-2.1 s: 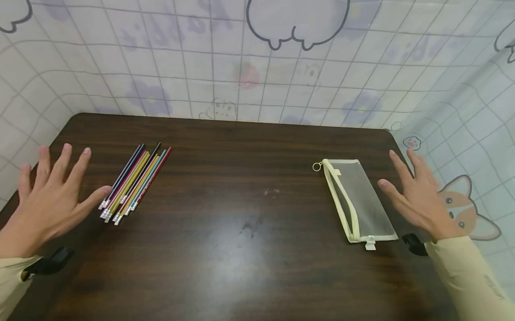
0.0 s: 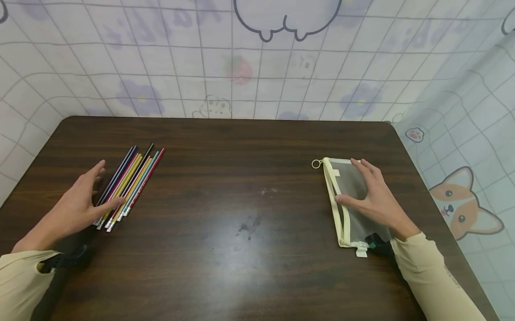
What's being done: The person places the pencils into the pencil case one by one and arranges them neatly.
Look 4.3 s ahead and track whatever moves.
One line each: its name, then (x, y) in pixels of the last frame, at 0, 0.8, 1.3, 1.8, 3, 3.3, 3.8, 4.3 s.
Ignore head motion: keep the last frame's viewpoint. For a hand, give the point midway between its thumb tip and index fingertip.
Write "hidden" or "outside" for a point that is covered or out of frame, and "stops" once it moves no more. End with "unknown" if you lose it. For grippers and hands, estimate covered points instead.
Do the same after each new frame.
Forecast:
dark blue pencil: (113, 182) (113, 182) (113, 182) (113, 182) (114, 181) (110, 173) (134, 166) (151, 169)
left hand: (121, 179) (119, 179) (117, 182) (117, 185) (114, 185) (114, 180) (140, 173) (157, 177)
right hand: (341, 178) (338, 181) (333, 186) (332, 187) (332, 188) (333, 187) (333, 186) (338, 183)

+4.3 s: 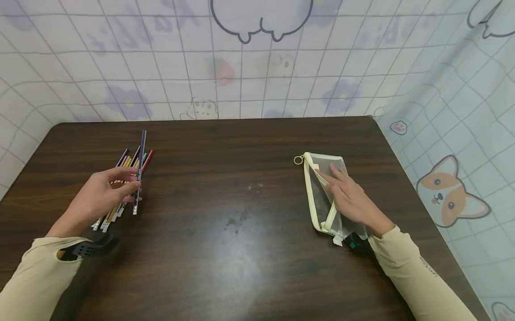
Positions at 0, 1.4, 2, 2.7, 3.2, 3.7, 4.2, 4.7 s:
dark blue pencil: (140, 170) (218, 177) (257, 181) (285, 175) (304, 186) (308, 191) (317, 193) hidden
left hand: (146, 177) (220, 178) (258, 180) (286, 177) (304, 186) (308, 189) (310, 185) (259, 174)

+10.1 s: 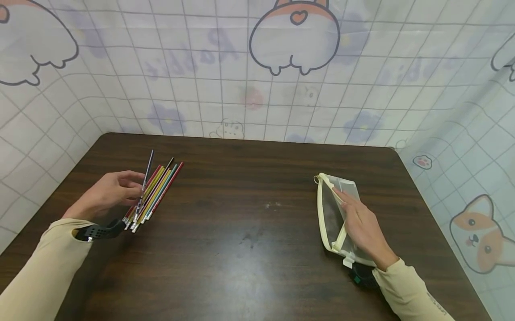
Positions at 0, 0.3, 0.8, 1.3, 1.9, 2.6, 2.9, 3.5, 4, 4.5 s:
dark blue pencil: (145, 183) (156, 184) (178, 183) (204, 184) (235, 183) (263, 186) (272, 189) (289, 195) (306, 200) (318, 205)
left hand: (149, 184) (161, 184) (181, 182) (206, 182) (235, 181) (263, 185) (272, 186) (289, 192) (305, 196) (316, 201)

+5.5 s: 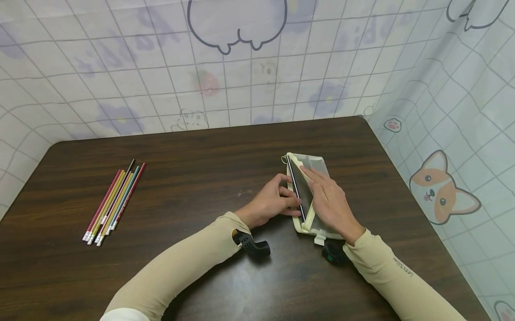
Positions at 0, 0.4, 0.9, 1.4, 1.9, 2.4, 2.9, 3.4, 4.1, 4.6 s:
left hand: (296, 190) (299, 191) (281, 187) (231, 175) (180, 173) (131, 168) (106, 174) (111, 183) (104, 184) (109, 191)

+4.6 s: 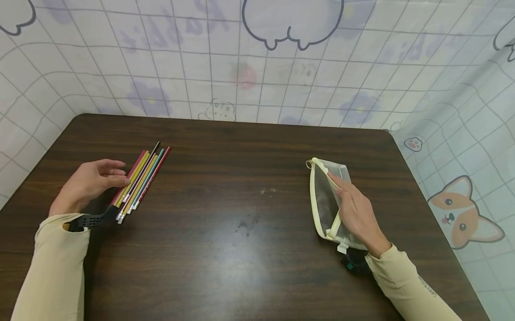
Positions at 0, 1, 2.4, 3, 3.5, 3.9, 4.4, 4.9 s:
pinkish-red pencil: (126, 183) (122, 181) (145, 174) (181, 176) (215, 175) (240, 174) (269, 175) (295, 179)
left hand: (133, 173) (128, 176) (150, 168) (181, 169) (212, 168) (235, 167) (262, 168) (287, 173)

